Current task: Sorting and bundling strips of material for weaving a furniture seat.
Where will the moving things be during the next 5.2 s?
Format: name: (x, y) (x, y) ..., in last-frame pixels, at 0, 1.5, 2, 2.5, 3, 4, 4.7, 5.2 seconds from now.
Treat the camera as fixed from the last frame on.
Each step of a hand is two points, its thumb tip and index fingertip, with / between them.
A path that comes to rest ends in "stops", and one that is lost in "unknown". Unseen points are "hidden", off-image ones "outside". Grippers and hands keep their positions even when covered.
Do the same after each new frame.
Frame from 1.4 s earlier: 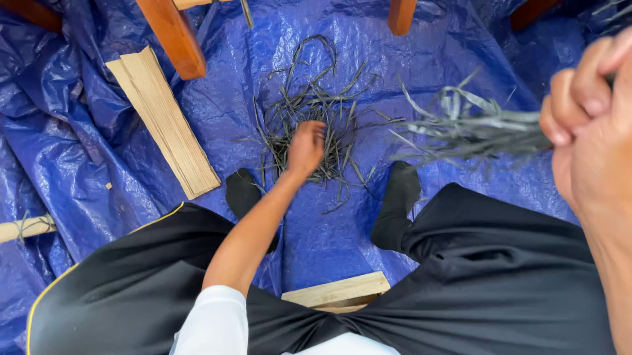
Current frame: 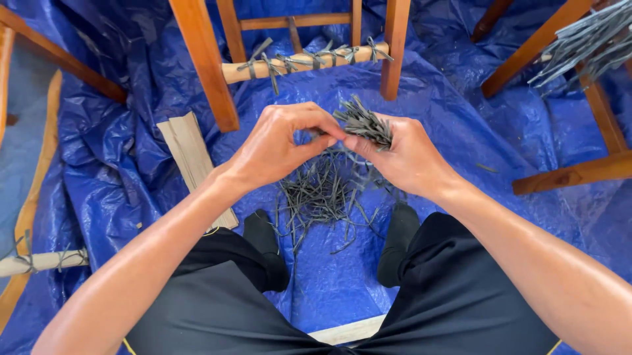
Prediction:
bundle of dark grey strips: (373, 138) (354, 137) (382, 110) (356, 124) (354, 126) (368, 118) (363, 130) (366, 125)
loose dark grey strip: (321, 136) (291, 94) (295, 106) (314, 126) (315, 129) hidden hidden hidden
left hand: (329, 141)/(339, 133) (298, 87)/(312, 84) (306, 105)/(316, 118) (326, 141)/(328, 150) (324, 141)/(328, 149) (354, 140)/(339, 134) (354, 131)/(347, 125) (354, 135)/(352, 121)
right hand: (347, 142)/(344, 131) (324, 139)/(322, 139) (351, 92)/(343, 103) (320, 125)/(321, 120) (317, 133)/(324, 131) (361, 80)/(352, 108) (349, 92)/(344, 108) (356, 86)/(350, 111)

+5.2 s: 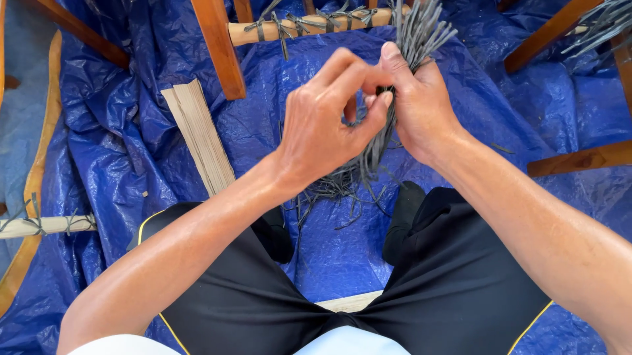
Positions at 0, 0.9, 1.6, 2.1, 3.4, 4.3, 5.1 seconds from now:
bundle of dark grey strips: (397, 91) (374, 125) (371, 104) (381, 99) (376, 100) (550, 124) (497, 84)
left hand: (385, 100)/(385, 85) (368, 122)/(362, 110) (351, 77)/(342, 68) (367, 92)/(360, 78) (356, 80)/(347, 73) (353, 146)/(357, 135) (358, 93)/(354, 100)
right hand: (389, 49)/(379, 77) (338, 132)/(347, 139) (338, 121)/(359, 126) (353, 100)/(362, 115) (350, 110)/(350, 109) (512, 117)/(559, 135) (461, 80)/(483, 106)

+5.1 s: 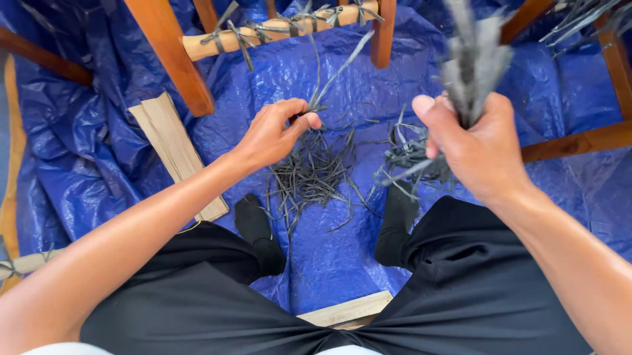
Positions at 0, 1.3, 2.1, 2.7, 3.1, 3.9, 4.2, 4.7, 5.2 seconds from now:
bundle of dark grey strips: (459, 108) (368, 131) (376, 119) (375, 113) (383, 108) (364, 119) (351, 124) (366, 118) (412, 121)
few loose dark grey strips: (312, 106) (293, 134) (316, 136) (317, 134) (327, 147) (282, 122) (280, 121) (312, 123) hidden
left hand: (315, 118)/(313, 123) (301, 116)/(323, 124) (334, 155)/(332, 161) (330, 151)/(337, 158) (339, 173)/(338, 179) (290, 100)/(313, 99) (304, 110)/(307, 115) (313, 125)/(323, 138) (345, 175)/(331, 179)
right hand: (420, 106)/(447, 134) (339, 124)/(342, 140) (349, 95)/(344, 110) (349, 92)/(345, 115) (370, 76)/(357, 95) (337, 100)/(325, 111) (323, 115)/(316, 129) (336, 98)/(327, 107) (420, 61)/(409, 98)

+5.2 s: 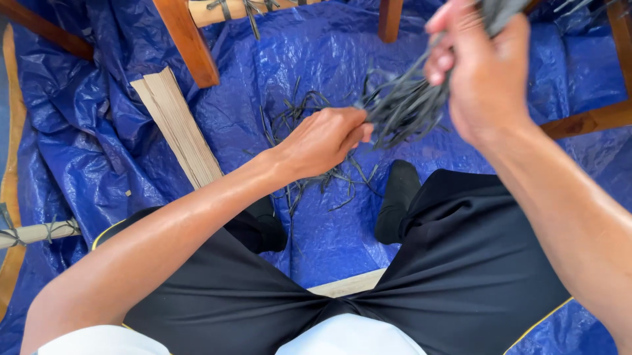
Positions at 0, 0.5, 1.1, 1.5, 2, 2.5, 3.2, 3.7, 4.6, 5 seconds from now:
bundle of dark grey strips: (444, 64) (548, 101) (610, 63) (509, 53) (406, 66) (400, 57) (415, 50) (420, 46) (489, 93) (489, 89)
few loose dark grey strips: hidden hidden (363, 133) (361, 63) (339, 71) (336, 82) (342, 96) (353, 97) hidden hidden
left hand: (369, 128)/(354, 135) (351, 144)/(352, 138) (363, 135)/(366, 133) (363, 67)/outside (346, 73)/outside (342, 82)/outside (347, 87)/(339, 1) (364, 115)/(363, 95) (270, 153)/(263, 118) (490, 125)/(474, 122)
right hand: outside/(443, 40) (626, 41)/(585, 81) (612, 31)/(580, 76) (490, 23)/(475, 60) (370, 58)/(363, 56) (369, 48)/(369, 60) (396, 30)/(390, 55) (405, 21)/(363, 34) (527, 12)/(530, 49) (492, 14)/(502, 59)

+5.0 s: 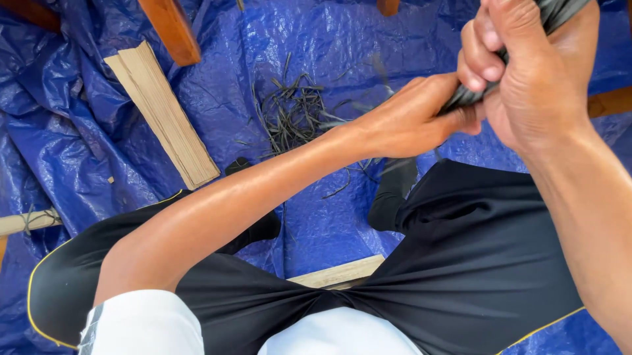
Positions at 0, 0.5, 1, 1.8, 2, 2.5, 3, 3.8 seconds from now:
bundle of dark grey strips: (484, 79) (482, 77) (481, 77) (489, 93) (478, 89) (435, 70) (428, 47) (404, 44)
loose dark grey strip: hidden hidden hidden (352, 168) (321, 121) (332, 41) (326, 98) (272, 67)
left hand: (482, 117)/(466, 110) (445, 51)/(453, 13) unknown
right hand: outside/(500, 47) (464, 33)/(473, 69) (448, 59)/(467, 84) (457, 60)/(479, 80) (445, 53)/(470, 76) (418, 12)/(411, 56) outside outside/(387, 15)

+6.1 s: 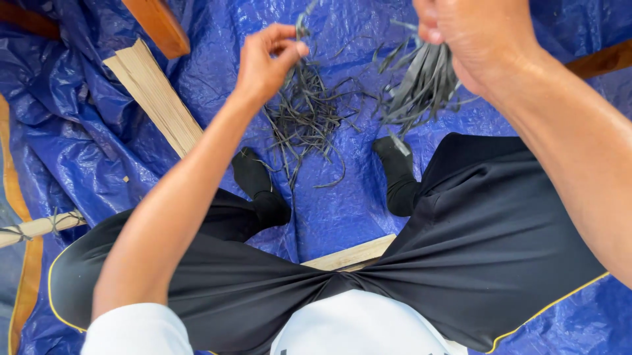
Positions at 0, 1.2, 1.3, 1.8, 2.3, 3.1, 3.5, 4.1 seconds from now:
bundle of dark grey strips: (434, 54) (416, 36) (408, 40) (351, 47) (357, 46) (385, 37) (395, 61) (397, 59)
loose dark grey strip: (300, 35) (257, 33) (252, 20) (275, 19) (301, 44) hidden hidden hidden
left hand: (302, 49)/(298, 34) (260, 49)/(256, 54) (257, 33)/(256, 39) (288, 30)/(274, 34) (308, 58)/(293, 53) (308, 142)/(308, 142) (228, 143)/(226, 137) (293, 134)/(288, 120)
right hand: outside outside outside (288, 25)/(292, 21) (300, 0)/(301, 15) outside/(379, 2) outside (345, 31)/(388, 45)

